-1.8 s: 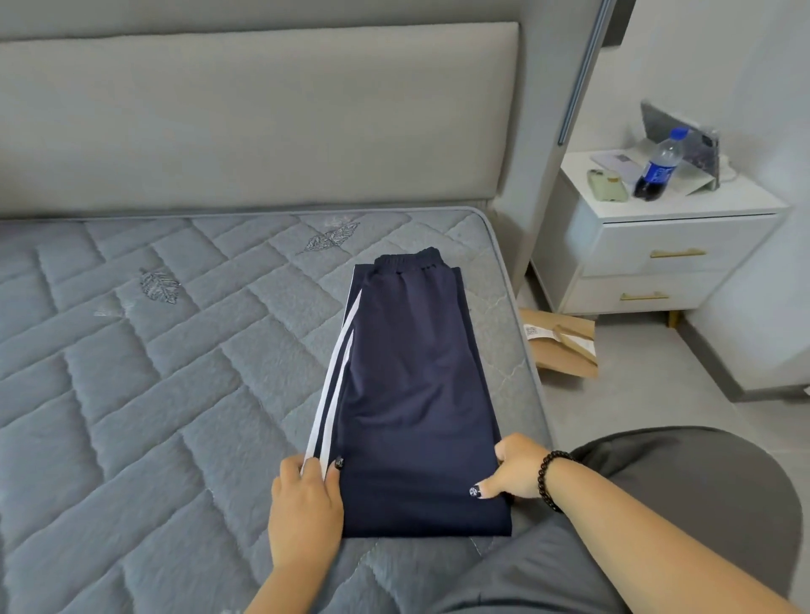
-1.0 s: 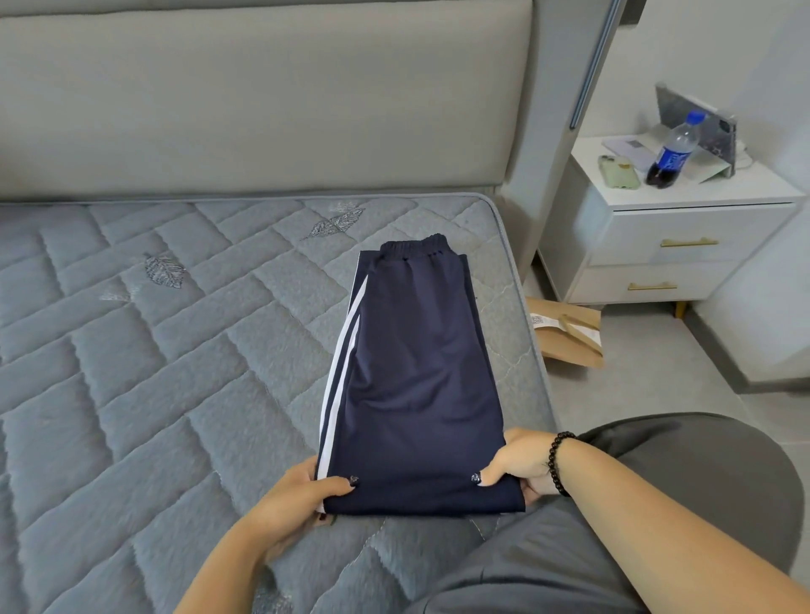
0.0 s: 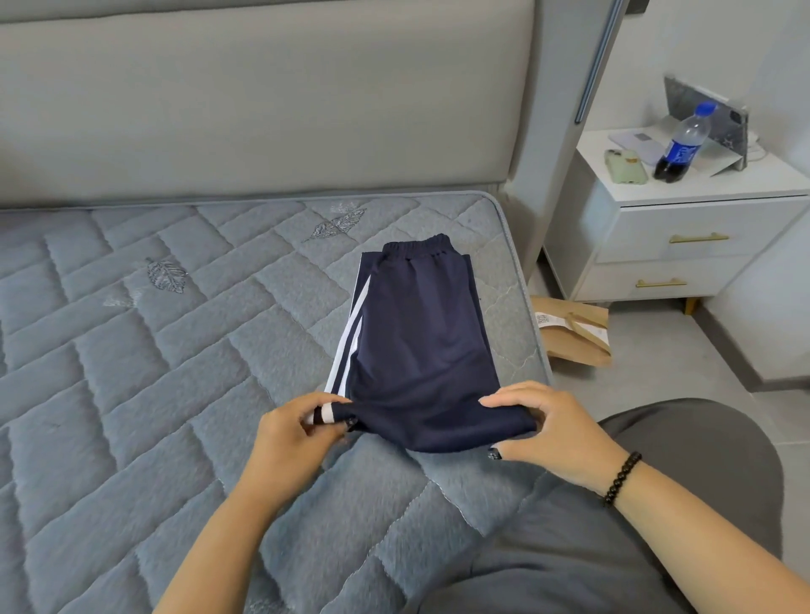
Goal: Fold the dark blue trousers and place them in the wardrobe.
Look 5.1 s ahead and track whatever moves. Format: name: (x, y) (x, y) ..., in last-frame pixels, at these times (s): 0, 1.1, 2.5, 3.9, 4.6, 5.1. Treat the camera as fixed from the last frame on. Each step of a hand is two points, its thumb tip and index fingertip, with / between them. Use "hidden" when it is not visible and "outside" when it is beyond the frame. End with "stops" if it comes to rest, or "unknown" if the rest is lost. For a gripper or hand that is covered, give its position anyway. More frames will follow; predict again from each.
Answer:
dark blue trousers with white stripes: (418, 354) (451, 310) (439, 327) (442, 338) (495, 363) (775, 323)
left hand: (346, 424)/(356, 406) (380, 246)/(375, 267) (398, 321)/(388, 290) (405, 331)/(402, 335) (454, 343)/(449, 332) (728, 289)/(715, 276)
right hand: (495, 453)/(481, 407) (501, 239)/(499, 241) (469, 327)/(459, 293) (479, 324)/(480, 327) (552, 333)/(552, 322) outside

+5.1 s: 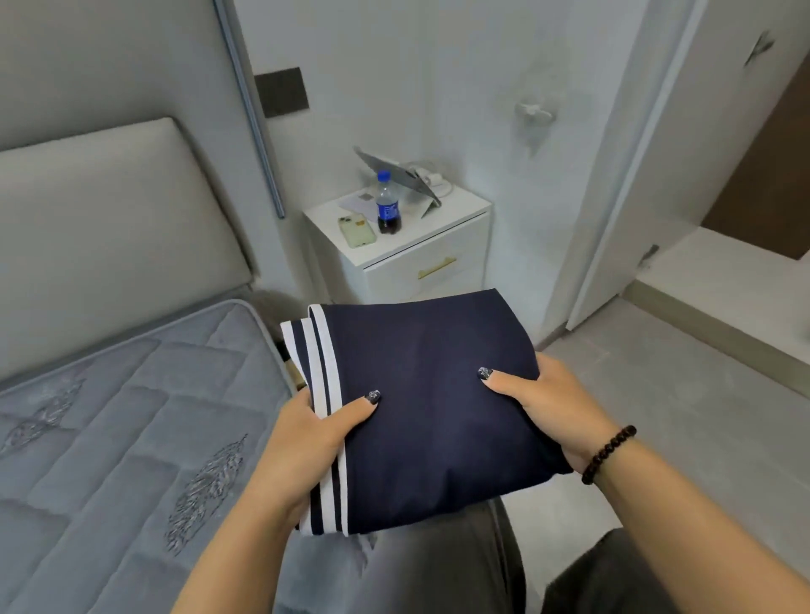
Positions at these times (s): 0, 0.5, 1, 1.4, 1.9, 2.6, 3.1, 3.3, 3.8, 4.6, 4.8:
dark blue trousers with white stripes: (424, 408) (575, 234) outside hidden hidden hidden hidden hidden hidden hidden hidden
left hand: (376, 398)/(370, 381) (539, 226)/(524, 222) outside unknown
right hand: (479, 370)/(476, 353) (624, 225)/(626, 211) outside unknown

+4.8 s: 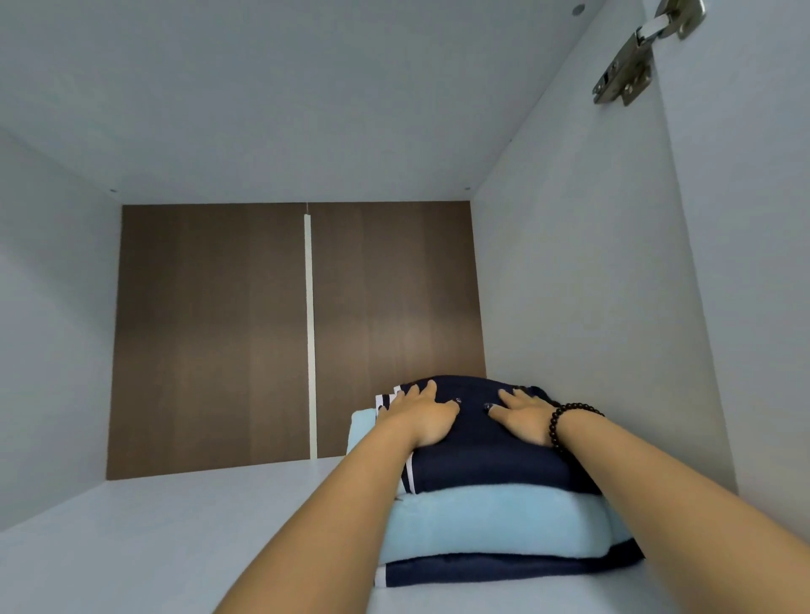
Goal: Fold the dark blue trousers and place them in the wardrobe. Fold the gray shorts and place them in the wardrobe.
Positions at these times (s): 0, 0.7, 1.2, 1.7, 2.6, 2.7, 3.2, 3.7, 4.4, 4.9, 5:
dark blue trousers with white stripes: (475, 441) (489, 423) stops
left hand: (455, 399)/(431, 378) (440, 454)/(414, 440) outside unknown
right hand: (482, 405)/(500, 389) (533, 438)/(543, 418) outside unknown

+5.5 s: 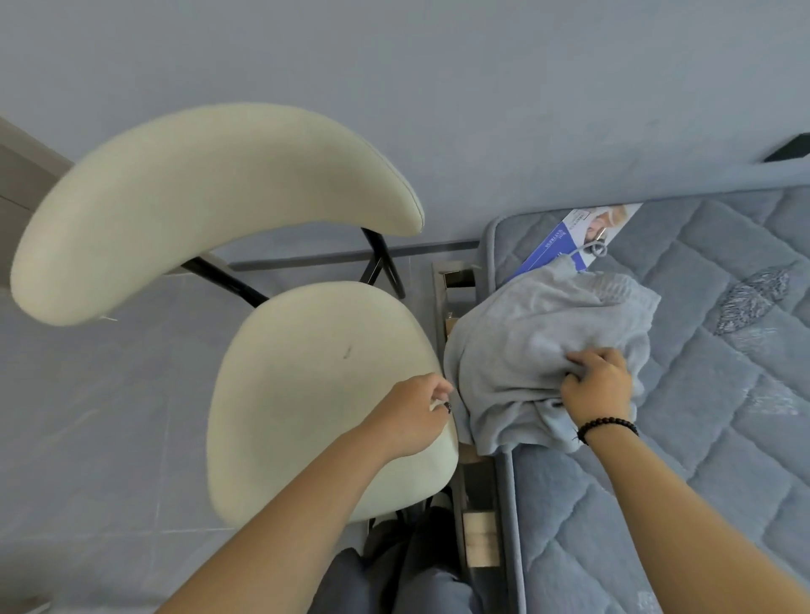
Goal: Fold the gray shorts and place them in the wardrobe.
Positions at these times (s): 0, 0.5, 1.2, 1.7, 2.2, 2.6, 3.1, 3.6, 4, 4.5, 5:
gray shorts: (547, 352) (568, 393) outside outside outside outside outside outside outside outside outside
left hand: (444, 402)/(452, 387) (426, 338)/(456, 360) (234, 422)/(229, 361) outside unknown
right hand: (579, 377)/(571, 356) (604, 313)/(557, 319) unknown

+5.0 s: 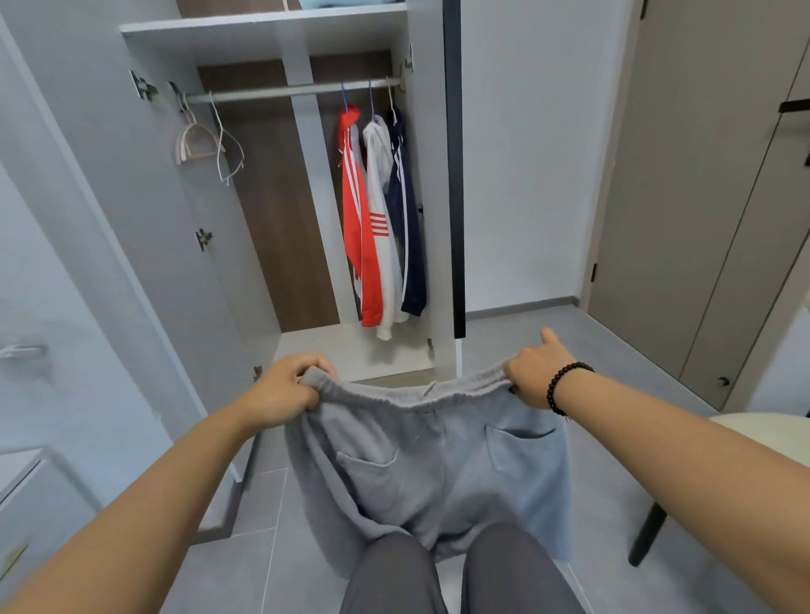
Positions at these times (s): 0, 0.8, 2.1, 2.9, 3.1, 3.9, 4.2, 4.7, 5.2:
gray shorts: (430, 466) (454, 580) outside (405, 390) (434, 473) (440, 513) (441, 535) (450, 549) (443, 513)
left hand: (306, 400)/(333, 392) (380, 550)/(348, 581) outside (304, 358)/(308, 368) (356, 481)/(355, 474) (321, 482)/(319, 479) (316, 496)/(321, 494) (337, 500)/(332, 486) (332, 434)/(302, 446)
right hand: (517, 375)/(528, 385) (510, 520)/(537, 544) outside (480, 324)/(478, 325) (497, 402)/(491, 409) (534, 422)/(543, 407) (545, 425)/(530, 426) (536, 445)/(544, 448) (528, 401)/(561, 403)

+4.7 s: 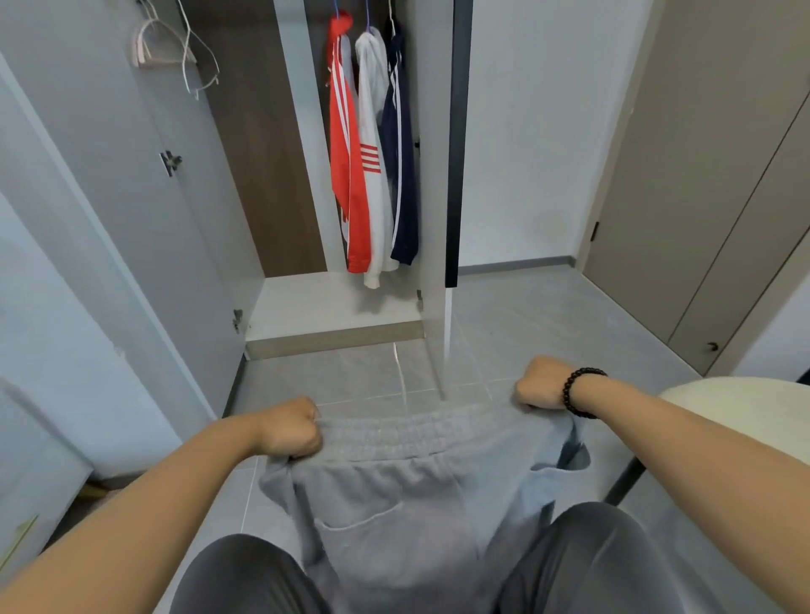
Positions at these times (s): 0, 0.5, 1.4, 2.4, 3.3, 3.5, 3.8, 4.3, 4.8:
gray shorts: (424, 500) (420, 464) (406, 424) (362, 413) (366, 418) (368, 421) (379, 424) (391, 440) (384, 433)
left hand: (304, 445)/(297, 431) (302, 376)/(266, 386) (309, 358)/(303, 357) (351, 298)/(361, 290) (333, 341)/(340, 320) (331, 340)/(337, 326) (331, 377)/(350, 344) (334, 424)/(323, 414) (328, 382)/(341, 363)
right hand: (526, 398)/(535, 401) (522, 350)/(559, 354) (501, 306)/(494, 299) (378, 313)/(346, 299) (418, 371)/(428, 362) (421, 362)/(429, 359) (415, 352)/(404, 339) (407, 383)/(417, 376) (416, 378)/(434, 369)

